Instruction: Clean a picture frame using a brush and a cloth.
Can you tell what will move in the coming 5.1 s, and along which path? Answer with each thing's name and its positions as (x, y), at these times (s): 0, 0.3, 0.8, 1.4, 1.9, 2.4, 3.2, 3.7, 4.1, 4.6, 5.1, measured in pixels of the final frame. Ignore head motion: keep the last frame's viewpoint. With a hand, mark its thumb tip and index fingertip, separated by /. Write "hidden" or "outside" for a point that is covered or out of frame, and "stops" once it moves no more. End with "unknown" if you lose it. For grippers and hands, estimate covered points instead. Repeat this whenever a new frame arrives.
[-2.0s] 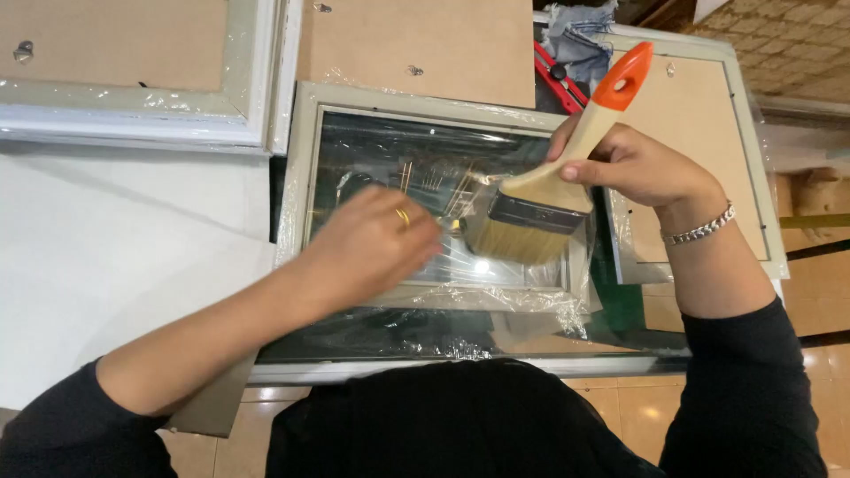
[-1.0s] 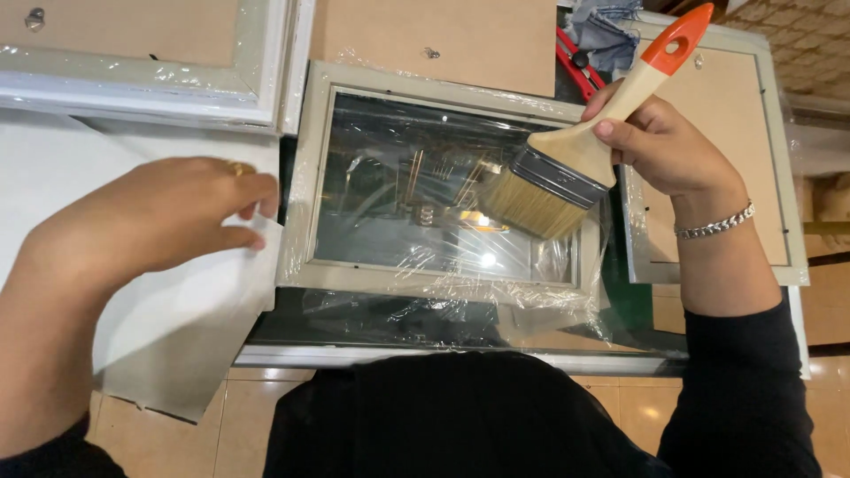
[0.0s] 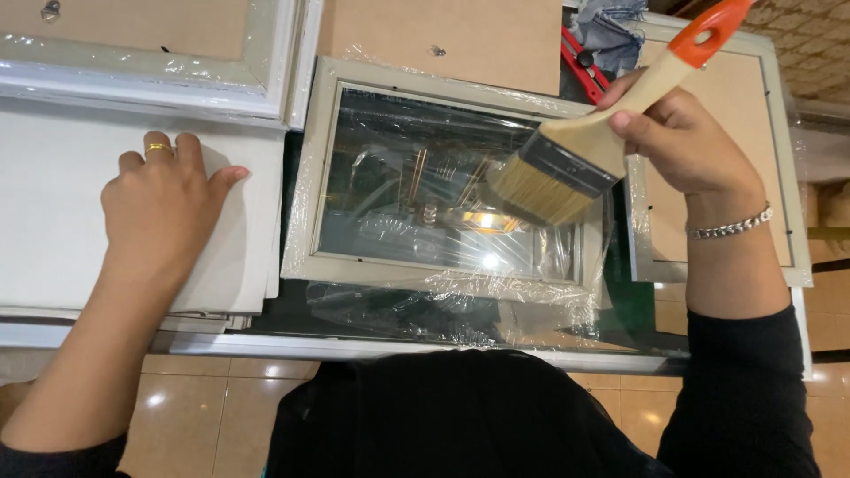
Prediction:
wide paintbrush with orange-tipped handle: (595, 137) (624, 108) (557, 202) (514, 175) (459, 183) (418, 181) (418, 9) (373, 79) (375, 175) (359, 63) (547, 91)
left hand: (239, 163)/(171, 161) (440, 297)/(451, 225) (455, 348)/(488, 314) (461, 341)/(459, 333) (474, 333)/(457, 333) (461, 331)/(457, 326) (470, 327)/(473, 320) (462, 320)/(464, 313) (476, 322)/(472, 319) (460, 331)/(474, 318) (455, 332)/(480, 314)
right hand: (617, 119)/(606, 105) (663, 76)/(649, 71) (566, 176)/(547, 166) (525, 147)/(510, 143) (462, 159)/(454, 150) (415, 162)/(408, 153) (418, 3)/(437, 7) (366, 48)/(373, 42) (365, 147)/(371, 141) (354, 69)/(356, 32) (550, 92)/(552, 69)

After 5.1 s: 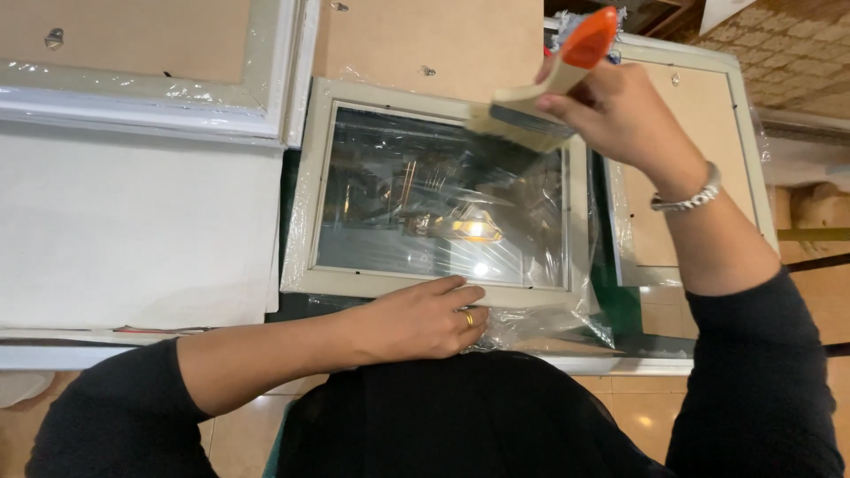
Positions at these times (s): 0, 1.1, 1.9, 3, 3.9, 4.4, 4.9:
wide paintbrush with orange-tipped handle: (542, 101) (598, 96) (376, 195) (404, 25) (488, 136) (533, 187) (552, 205)
left hand: (458, 335)/(482, 316) (472, 337)/(482, 328) (483, 334)/(481, 331) (471, 340)/(484, 329) (470, 340)/(482, 330) (489, 333)/(474, 332) (474, 345)/(483, 333)
right hand: (545, 102)/(547, 80) (599, 76)/(607, 59) (358, 189)/(358, 171) outside (499, 115)/(495, 106) (535, 170)/(525, 163) (556, 188)/(541, 179)

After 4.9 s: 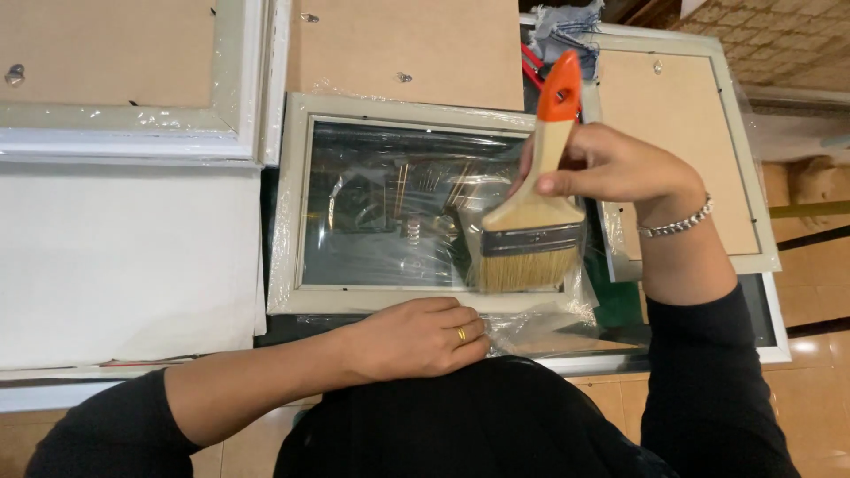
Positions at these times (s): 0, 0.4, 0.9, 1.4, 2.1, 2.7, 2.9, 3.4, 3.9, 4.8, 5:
wide paintbrush with orange-tipped handle: (537, 206) (599, 60) (529, 70) (449, 90) (374, 100) (335, 96) (380, 104) (603, 112) (313, 109) (499, 212) (601, 206)
left hand: (468, 351)/(475, 339) (466, 353)/(485, 334) (467, 349)/(471, 334) (467, 348)/(469, 336) (468, 351)/(469, 338) (467, 351)/(468, 339) (467, 352)/(469, 337) (461, 350)/(467, 337) (464, 347)/(467, 339) (478, 337)/(477, 333) (462, 345)/(467, 335)
right hand: (540, 189)/(524, 180) (618, 47)/(631, 27) (534, 48)/(538, 31) (456, 65)/(463, 30) (369, 89)/(370, 61) (329, 110)/(322, 77) (377, 110)/(370, 79) (592, 99)/(613, 67) (308, 128)/(306, 87) (492, 201)/(515, 204) (598, 203)/(637, 203)

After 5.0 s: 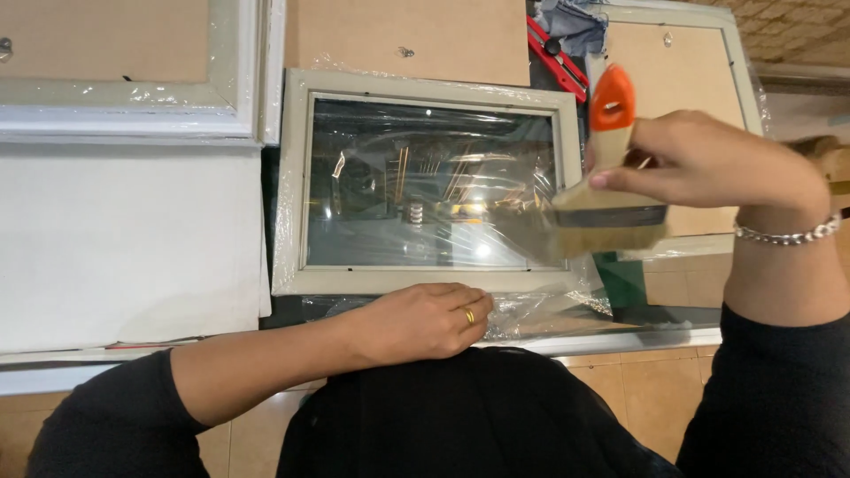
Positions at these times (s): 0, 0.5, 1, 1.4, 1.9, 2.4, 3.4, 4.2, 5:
wide paintbrush with orange-tipped handle: (608, 189) (612, 30) (526, 62) (423, 160) (364, 191) (344, 198) (613, 99) (520, 146) (435, 194)
left hand: (466, 329)/(471, 319) (466, 333)/(474, 319) (468, 329)/(472, 319) (484, 323)/(482, 318) (472, 337)/(477, 323) (474, 338)/(475, 325) (465, 331)/(475, 321) (471, 318)/(477, 316) (476, 322)/(481, 316)
right hand: (605, 186)/(645, 185) (621, 27)/(631, 4) (531, 44)/(539, 27) (416, 134)/(413, 120) (357, 173)/(351, 157) (330, 183)/(326, 164) (623, 78)/(623, 76) (511, 142)/(541, 120) (425, 204)/(451, 171)

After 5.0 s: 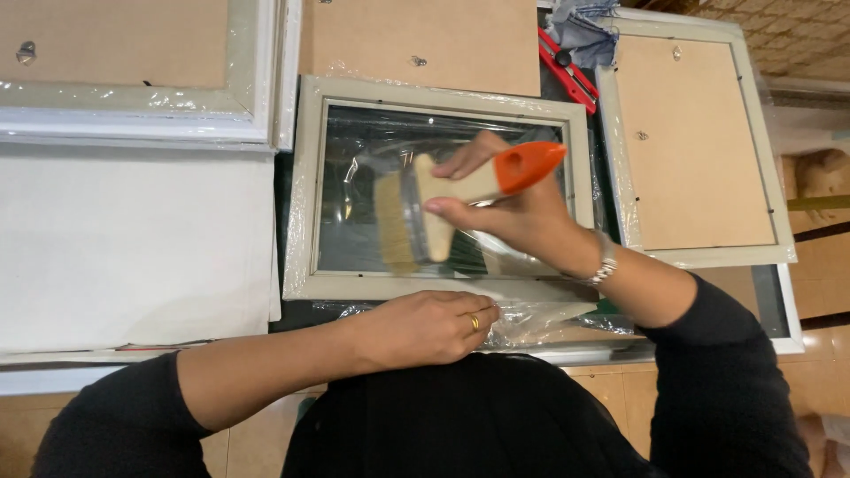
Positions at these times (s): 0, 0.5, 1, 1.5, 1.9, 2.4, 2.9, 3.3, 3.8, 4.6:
wide paintbrush with orange-tipped handle: (444, 199) (636, 184) (637, 53) (558, 62) (449, 157) (385, 171) (355, 206) (370, 94) (372, 110) (505, 59)
left hand: (482, 327)/(487, 320) (468, 338)/(484, 322) (471, 340)/(483, 324) (470, 340)/(484, 328) (473, 341)/(484, 327) (488, 331)/(487, 326) (471, 343)/(482, 327) stops
right hand: (434, 209)/(461, 178) (634, 202)/(668, 175) (646, 53)/(654, 27) (569, 44)/(580, 20) (449, 126)/(446, 121) (380, 145)/(375, 128) (343, 181)/(341, 166) (362, 69)/(364, 41) (366, 86)/(367, 57) (505, 49)/(515, 16)

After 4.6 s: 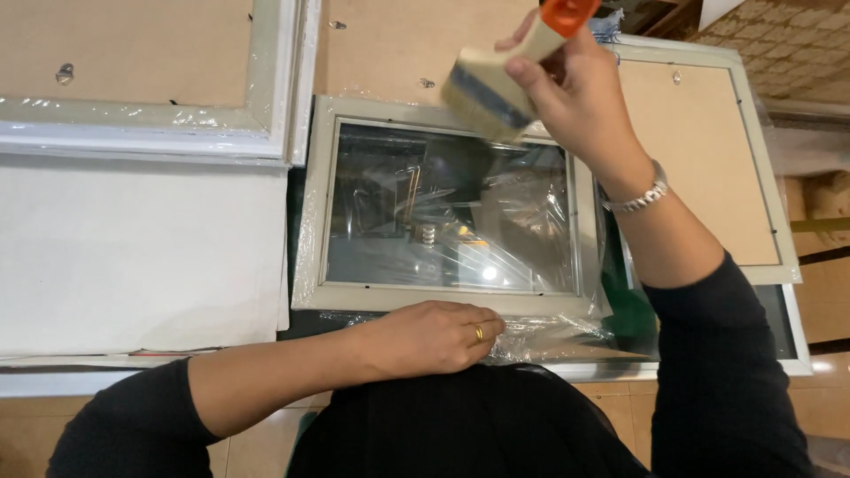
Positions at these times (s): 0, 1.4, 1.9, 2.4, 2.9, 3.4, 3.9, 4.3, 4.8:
wide paintbrush with orange-tipped handle: (507, 73) (566, 164) (454, 44) (439, 54) stops
blue denim cloth: (606, 27) (606, 27) (606, 27) (580, 46) (655, 34) (509, 204) (507, 199) (513, 149) (527, 200)
left hand: (475, 349)/(485, 337) (501, 346)/(499, 337) (477, 347)/(487, 333) (475, 343)/(486, 331) (476, 344)/(489, 333) (484, 336)/(487, 331) (488, 333)/(490, 331) (487, 325)/(494, 315) (484, 324)/(493, 314)
right hand: (509, 63)/(518, 32) (566, 139)/(568, 115) (412, 71)/(430, 24) (593, 33)/(589, 9) outside (498, 186)/(504, 138) (531, 220)/(502, 199) (528, 151)/(499, 135) (550, 219)/(518, 200)

